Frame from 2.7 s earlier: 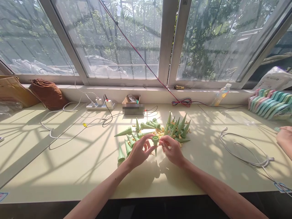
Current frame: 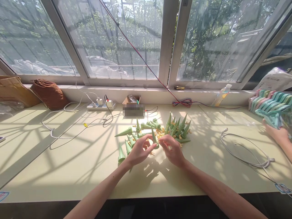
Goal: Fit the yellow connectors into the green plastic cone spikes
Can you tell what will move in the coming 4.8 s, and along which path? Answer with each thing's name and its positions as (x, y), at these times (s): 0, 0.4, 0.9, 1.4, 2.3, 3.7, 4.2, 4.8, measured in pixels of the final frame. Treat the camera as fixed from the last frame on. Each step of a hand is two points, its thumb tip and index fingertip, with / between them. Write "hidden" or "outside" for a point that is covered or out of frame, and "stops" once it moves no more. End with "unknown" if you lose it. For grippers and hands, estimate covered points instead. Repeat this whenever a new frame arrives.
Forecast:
left hand: (156, 144)/(156, 140) (156, 146)/(157, 143) (154, 140)/(154, 139) (152, 138)/(153, 147) (154, 140)/(156, 141) stops

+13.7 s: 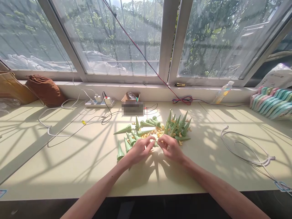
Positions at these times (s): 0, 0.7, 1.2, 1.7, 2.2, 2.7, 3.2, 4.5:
left hand: (154, 142)/(157, 143) (155, 142)/(157, 141) (155, 142)/(157, 141) (155, 143)/(157, 141) (155, 143)/(157, 141) (155, 143)/(157, 141) (156, 147)/(157, 139) (156, 145)/(155, 137)

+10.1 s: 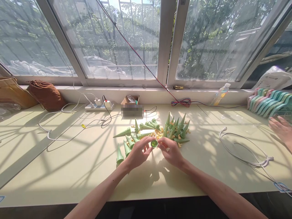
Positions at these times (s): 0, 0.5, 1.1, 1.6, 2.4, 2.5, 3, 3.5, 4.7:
left hand: (152, 147)/(157, 140) (153, 147)/(156, 140) (154, 146)/(155, 139) (152, 141)/(156, 142) (150, 139)/(155, 143) (150, 139)/(155, 143) (149, 138)/(155, 143) (149, 138)/(155, 143) (152, 141)/(154, 147)

